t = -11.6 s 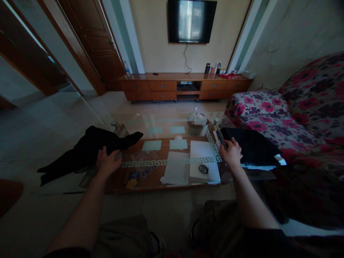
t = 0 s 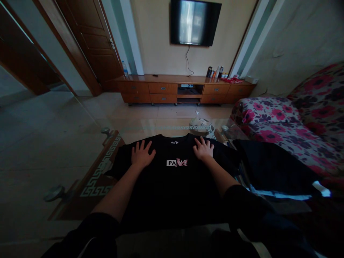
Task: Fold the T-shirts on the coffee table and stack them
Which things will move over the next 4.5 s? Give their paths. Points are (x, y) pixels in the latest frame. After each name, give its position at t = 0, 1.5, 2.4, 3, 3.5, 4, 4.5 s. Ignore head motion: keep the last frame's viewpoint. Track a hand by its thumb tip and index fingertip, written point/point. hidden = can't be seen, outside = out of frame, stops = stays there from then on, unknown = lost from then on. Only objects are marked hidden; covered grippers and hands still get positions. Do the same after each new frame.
black T-shirt with pink and white logo: (175, 182) (178, 195) (177, 194) (178, 191) (177, 190) (176, 188) (176, 191)
left hand: (155, 150)/(151, 142) (116, 174)/(110, 168) (113, 169)/(110, 167) (131, 188)/(143, 168) (129, 194)/(138, 171) (129, 182)/(123, 189) (123, 184)/(122, 186)
right hand: (195, 145)/(197, 138) (200, 207)/(202, 185) stops

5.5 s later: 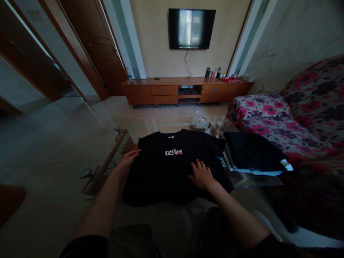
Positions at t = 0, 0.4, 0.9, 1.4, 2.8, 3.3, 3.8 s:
left hand: (140, 155)/(142, 151) (140, 155)/(141, 150) (152, 154)/(146, 148) (151, 145)/(144, 140) (157, 154)/(153, 146) (157, 154)/(153, 146) unknown

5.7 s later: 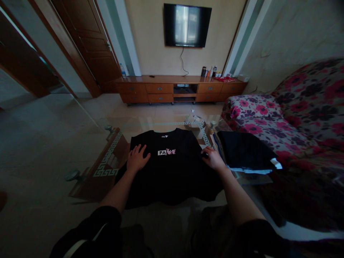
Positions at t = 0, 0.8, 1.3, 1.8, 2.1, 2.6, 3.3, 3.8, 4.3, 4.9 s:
left hand: (149, 154)/(145, 146) (149, 154)/(145, 146) (149, 154)/(145, 146) (149, 154)/(145, 146) (149, 154)/(145, 146) (149, 154)/(145, 146) (149, 154)/(145, 146) (149, 154)/(145, 146) (149, 153)/(145, 145) (143, 144)/(137, 138)
right hand: (205, 158)/(202, 154) (205, 159)/(200, 150) (205, 159)/(202, 157) (206, 160)/(200, 149) (200, 157)/(202, 153) (198, 163)/(196, 154) (195, 155)/(195, 156) (190, 152)/(189, 144) (183, 141)/(188, 135) (184, 138)/(188, 131)

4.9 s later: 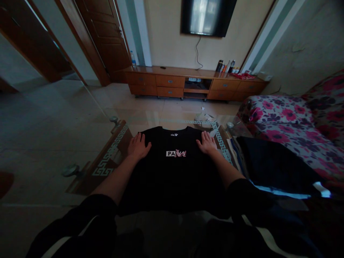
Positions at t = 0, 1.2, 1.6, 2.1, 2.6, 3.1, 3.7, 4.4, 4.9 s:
black T-shirt with pink and white logo: (176, 171) (177, 168) (180, 174) (179, 178) (179, 177) (180, 179) (180, 182) (181, 195) (182, 189)
left hand: (150, 143)/(144, 135) (152, 150)/(148, 142) (142, 162)/(138, 153) (122, 194)/(114, 194) (115, 202)/(105, 214) (115, 219)/(103, 226) (113, 212)/(116, 207) (107, 199)/(111, 189) (113, 206)/(119, 183)
right hand: (197, 140)/(203, 133) (202, 152)/(208, 142) (214, 160)/(221, 151) (230, 191)/(236, 185) (238, 200)/(242, 197) (247, 216)/(251, 213) unknown

